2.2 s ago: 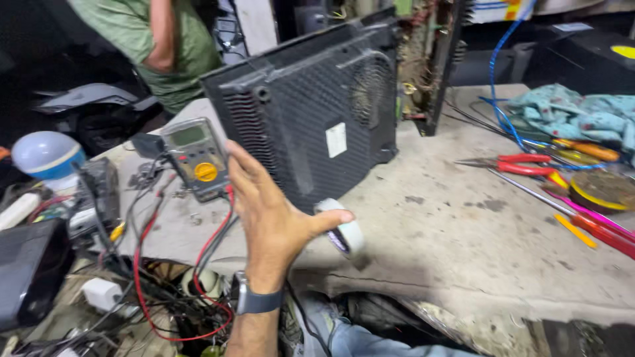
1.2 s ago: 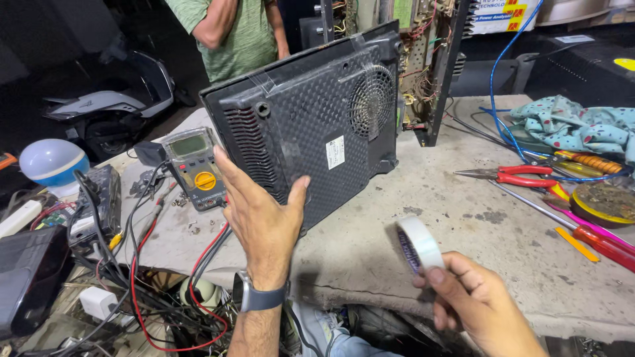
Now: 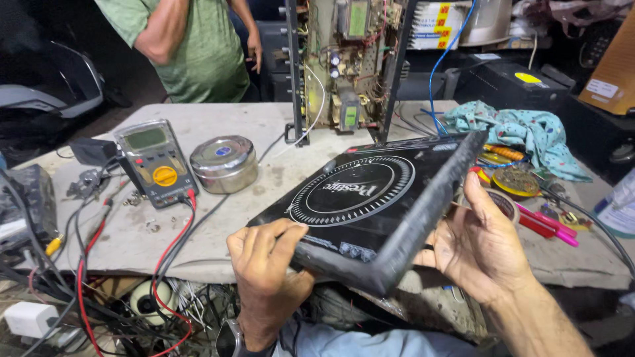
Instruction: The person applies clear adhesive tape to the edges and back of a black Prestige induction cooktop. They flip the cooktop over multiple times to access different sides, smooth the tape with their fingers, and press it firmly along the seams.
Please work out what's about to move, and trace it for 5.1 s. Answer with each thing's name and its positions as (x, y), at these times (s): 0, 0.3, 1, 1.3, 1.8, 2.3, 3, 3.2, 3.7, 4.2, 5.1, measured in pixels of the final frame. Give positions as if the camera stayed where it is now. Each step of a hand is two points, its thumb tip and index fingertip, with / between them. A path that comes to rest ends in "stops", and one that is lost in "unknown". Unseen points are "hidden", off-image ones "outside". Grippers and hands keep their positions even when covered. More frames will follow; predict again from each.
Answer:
black Prestige induction cooktop: (362, 198) (371, 229) (404, 222) (391, 219) (362, 221) (329, 226) (365, 228) (373, 224) (383, 213) (319, 226) (325, 211)
lump of grey putty: (330, 166) (330, 166) (330, 166) (330, 166) (330, 166) (330, 166) (330, 166) (330, 166) (330, 166) (330, 166) (375, 217)
left hand: (309, 260)/(299, 226) (321, 272)/(324, 254) (260, 223)/(296, 217) (289, 268)/(299, 236) (357, 282)/(316, 249) (375, 271)/(324, 249) (224, 285)/(277, 269) (253, 274)/(293, 263) (327, 327)/(329, 277) (330, 310)/(323, 275) (353, 294)/(346, 289)
right hand: (473, 183)/(422, 189) (445, 230)/(435, 217) (499, 198)/(480, 202) (452, 161)/(429, 171) (522, 300)/(537, 263) (465, 288)/(464, 242) (494, 296)/(473, 229) (506, 287)/(499, 238) (547, 162)/(511, 166) (429, 166)/(430, 184) (386, 214)/(361, 208)

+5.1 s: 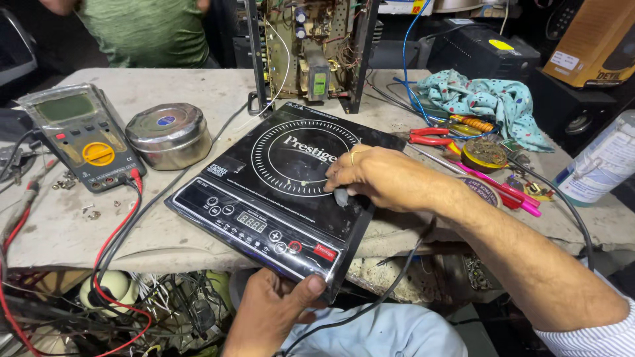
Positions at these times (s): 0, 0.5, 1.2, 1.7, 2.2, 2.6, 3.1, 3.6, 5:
lump of grey putty: (340, 195) (359, 147) (433, 116) hidden hidden hidden (318, 149) stops
small strip of grey putty: hidden hidden hidden hidden (403, 153) hidden hidden hidden (325, 230)
left hand: (318, 279)/(312, 272) (336, 199)/(316, 167) (385, 142)/(409, 102) (378, 132)/(359, 137) (300, 155)/(314, 141) (335, 121)/(347, 108) (267, 204)/(218, 147) (248, 242)/(195, 153) (227, 232)/(325, 172)
right hand: (354, 191)/(327, 185) (362, 156)/(355, 140) (412, 118)/(399, 127) (483, 120)/(471, 129) (411, 161)/(405, 146) (330, 216)/(331, 190) (266, 221)/(304, 139) (300, 227)/(303, 145) (334, 246)/(331, 215)

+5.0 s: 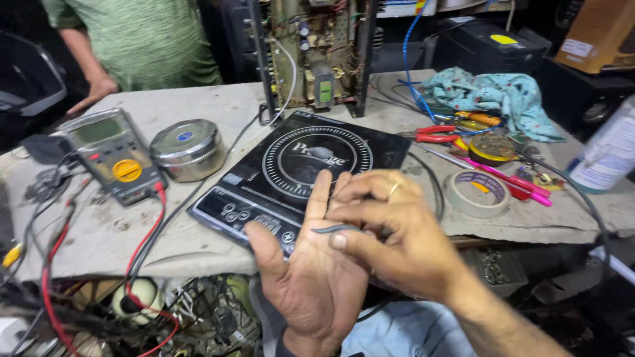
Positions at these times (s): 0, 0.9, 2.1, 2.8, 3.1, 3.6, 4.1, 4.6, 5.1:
black Prestige induction cooktop: (303, 181) (300, 207) (327, 191) stops
small strip of grey putty: (334, 229) (407, 146) (391, 129) (390, 130) (387, 129) (388, 129) (391, 134) (396, 144) (422, 141)
left hand: (245, 234)/(332, 175) (226, 265)/(191, 192) (366, 165)/(369, 132) (368, 164)/(368, 134) (370, 164)/(370, 134) (372, 164)/(368, 141) (373, 165)/(374, 136) (373, 163)/(374, 134) (366, 162)/(371, 129)
right hand: (344, 243)/(339, 215) (415, 143)/(411, 144) (395, 130)/(393, 125) (393, 132)/(391, 128) (392, 135)/(390, 129) (394, 140)/(389, 130) (398, 152)/(392, 140) (402, 166)/(394, 152) (427, 145)/(422, 134)

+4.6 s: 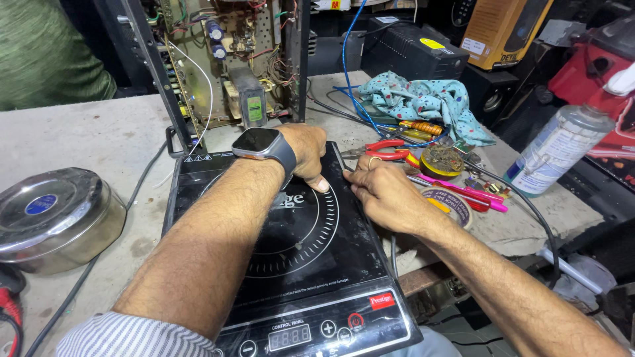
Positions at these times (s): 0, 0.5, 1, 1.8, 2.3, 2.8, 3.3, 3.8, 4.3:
small strip of grey putty: (346, 168) (373, 162) (351, 165) (344, 164) (343, 169) hidden hidden hidden hidden
left hand: (324, 191)/(318, 154) (314, 189)/(312, 147) (313, 190)/(311, 147) (318, 190)/(314, 148) (322, 191)/(312, 149) (332, 212)/(312, 162) (334, 213)/(311, 163) (329, 209)/(306, 163) (331, 205)/(312, 161)
right hand: (356, 193)/(345, 176) (380, 167)/(372, 153) (357, 172)/(354, 161) (352, 167)/(345, 163) (352, 177)/(343, 166) (360, 193)/(351, 181) (367, 215)/(358, 202) (385, 218)/(372, 211) (380, 205)/(378, 204)

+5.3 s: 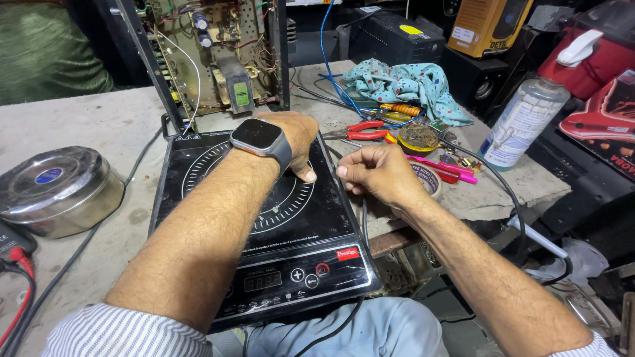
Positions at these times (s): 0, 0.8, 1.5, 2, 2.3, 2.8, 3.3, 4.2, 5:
small strip of grey putty: hidden hidden hidden hidden hidden hidden (368, 188) hidden (356, 198)
left hand: (310, 182)/(295, 143) (312, 181)/(301, 145) (325, 208)/(303, 156) (323, 207)/(302, 160) (323, 209)/(303, 161) (322, 208)/(299, 164) (320, 207)/(296, 170) (321, 208)/(292, 165) (321, 211)/(294, 172)
right hand: (339, 171)/(340, 171) (335, 169)/(340, 175) (342, 183)/(337, 173) (346, 186)/(350, 187) (348, 199)/(353, 199) (355, 221)/(352, 213) (382, 183)/(368, 191) (366, 176)/(366, 200) (359, 197)/(349, 189)

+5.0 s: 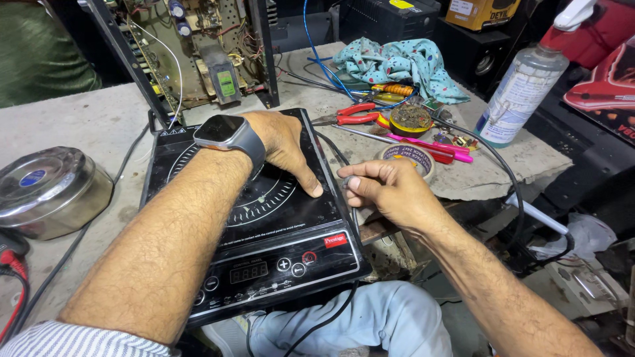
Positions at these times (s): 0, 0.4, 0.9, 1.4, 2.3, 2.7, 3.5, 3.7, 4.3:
small strip of grey putty: (346, 182) (338, 186) (333, 185) (337, 187) (345, 212) (350, 221) hidden hidden hidden
left hand: (310, 197)/(283, 159) (311, 198)/(287, 157) (312, 198)/(288, 156) (315, 197)/(289, 153) (317, 197)/(294, 151) (316, 196)/(293, 156) (308, 200)/(266, 164) (309, 202)/(275, 154) (305, 207)/(284, 122)
right hand: (348, 181)/(339, 174) (344, 186)/(338, 185) (341, 191)/(338, 188) (344, 193)/(338, 186) (352, 219)/(351, 210) (359, 229)/(357, 222) (357, 138)/(360, 130) (333, 114)/(331, 114) (300, 103)/(302, 107)

